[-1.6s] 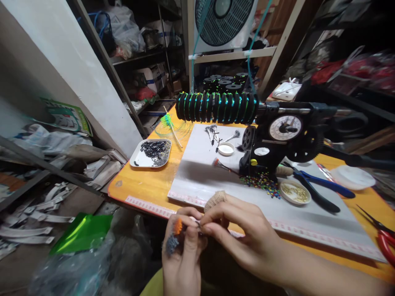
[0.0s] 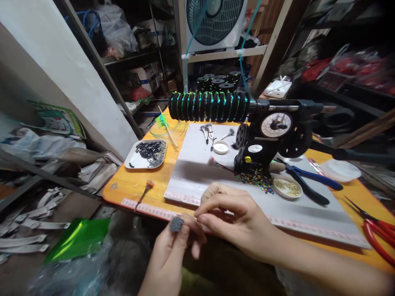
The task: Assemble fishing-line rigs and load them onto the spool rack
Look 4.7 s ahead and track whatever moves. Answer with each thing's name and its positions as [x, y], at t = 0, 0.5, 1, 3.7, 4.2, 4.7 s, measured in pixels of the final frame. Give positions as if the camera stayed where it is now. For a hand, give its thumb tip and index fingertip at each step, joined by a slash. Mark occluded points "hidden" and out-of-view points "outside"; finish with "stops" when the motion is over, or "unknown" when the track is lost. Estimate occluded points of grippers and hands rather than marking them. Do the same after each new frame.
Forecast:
gray-blue bunch of line stoppers: [177, 224] [188, 224] [165, 221] hidden hidden hidden
left hand: [189, 221]/[198, 240] [196, 224]/[198, 225] [174, 221]/[179, 232] unknown
right hand: [200, 218]/[197, 225] [200, 224]/[200, 229] [201, 228]/[193, 230] outside outside [213, 257]/[202, 272]

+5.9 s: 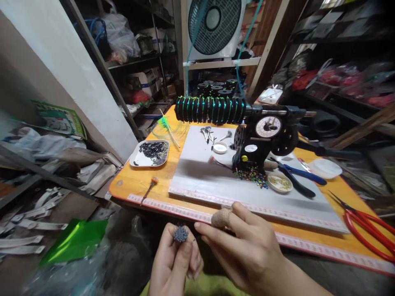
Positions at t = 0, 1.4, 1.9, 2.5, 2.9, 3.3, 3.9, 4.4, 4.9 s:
gray-blue bunch of line stoppers: [180, 235] [132, 252] [145, 230] [152, 221] [156, 219] [161, 220] [164, 219] [166, 222] [135, 242]
left hand: [185, 237]/[187, 258] [149, 248]/[158, 253] [165, 228]/[166, 237] [172, 224]/[171, 235] [175, 222]/[175, 233] [178, 224]/[179, 235] [181, 226]/[181, 236] [184, 227]/[184, 239] [156, 236]/[162, 250]
right hand: [211, 236]/[198, 227] [210, 237]/[202, 243] [212, 236]/[200, 235] [210, 235]/[198, 238] [211, 238]/[198, 238] [210, 237]/[196, 234] [206, 238]/[200, 239] [207, 244]/[196, 240] [212, 234]/[210, 245]

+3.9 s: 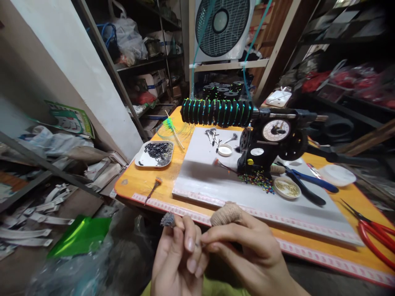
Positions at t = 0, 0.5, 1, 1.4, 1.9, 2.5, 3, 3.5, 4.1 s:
gray-blue bunch of line stoppers: [169, 220] [170, 223] [140, 242] [153, 233] [162, 222] [168, 220] [167, 221] [192, 228] [185, 228]
left hand: [185, 228]/[185, 238] [188, 229]/[187, 241] [161, 237]/[166, 251] [168, 231]/[173, 242] [181, 225]/[180, 236] [184, 223]/[185, 234] [183, 226]/[184, 237] [204, 231]/[203, 239] [206, 233]/[202, 243]
right hand: [210, 242]/[204, 242] [211, 248]/[200, 243] [216, 238]/[214, 249] [213, 230]/[212, 239] [215, 231]/[213, 243] [206, 238]/[203, 244] [205, 249]/[198, 242] [214, 231]/[210, 240] [213, 235]/[212, 220]

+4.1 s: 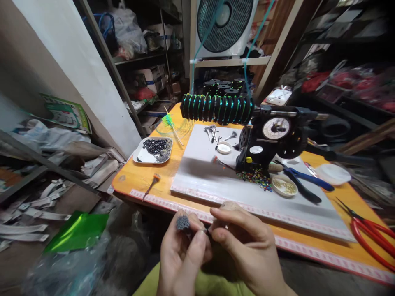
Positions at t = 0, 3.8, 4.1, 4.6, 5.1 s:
gray-blue bunch of line stoppers: [183, 224] hidden [156, 272] [171, 285] [145, 199]
right hand: [211, 230]/[211, 216] [359, 133]/[349, 130] [286, 250]/[275, 238] [197, 249]/[194, 261] [211, 217]/[202, 231]

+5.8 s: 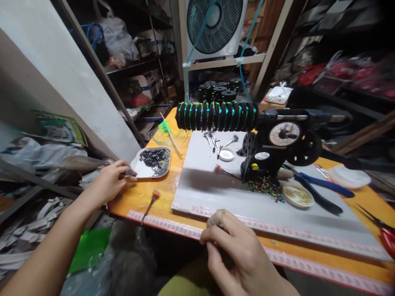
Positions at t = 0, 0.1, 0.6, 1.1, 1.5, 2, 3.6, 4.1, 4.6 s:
gray-blue bunch of line stoppers: [128, 173] [121, 175] [164, 257] [167, 274] [167, 273] [168, 290] outside [181, 287] [170, 275]
small black rig connector: hidden hidden [190, 264] [200, 273] [201, 276] [208, 280] hidden hidden [225, 244]
left hand: [136, 175]/[137, 177] [138, 178]/[141, 177] [190, 263]/[184, 259] [201, 274]/[193, 263] [205, 278]/[193, 260] [213, 281]/[201, 269] outside [203, 270]/[208, 269] [198, 251]/[190, 230]
right hand: [216, 240]/[203, 250] [215, 243]/[202, 252] [219, 274]/outside [228, 285]/outside [226, 287]/outside [225, 279]/outside [225, 295]/outside [232, 265]/[212, 271] [235, 241]/[223, 247]

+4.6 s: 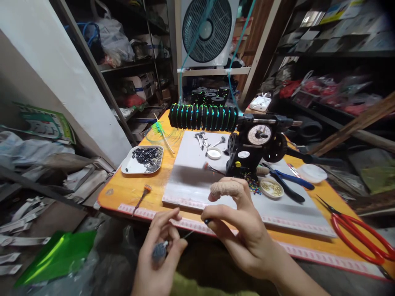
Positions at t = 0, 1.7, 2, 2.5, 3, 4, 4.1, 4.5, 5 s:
gray-blue bunch of line stoppers: [159, 252] [163, 248] [175, 237] [182, 242] [181, 242] [165, 255] [167, 254] [174, 252] [127, 256]
left hand: [184, 232]/[178, 216] [175, 242]/[181, 236] [185, 238]/[191, 246] [189, 246]/[185, 239] [186, 242]/[188, 248] [171, 248]/[176, 264] [173, 248]/[177, 264] [179, 246]/[179, 261] [148, 252]/[143, 266]
right hand: [215, 218]/[205, 223] [207, 252]/[195, 254] [199, 235]/[193, 242] [196, 239]/[192, 248] [197, 242]/[191, 251] [204, 248]/[193, 250] [205, 248]/[194, 250] [199, 253]/[188, 247] [203, 251]/[194, 258]

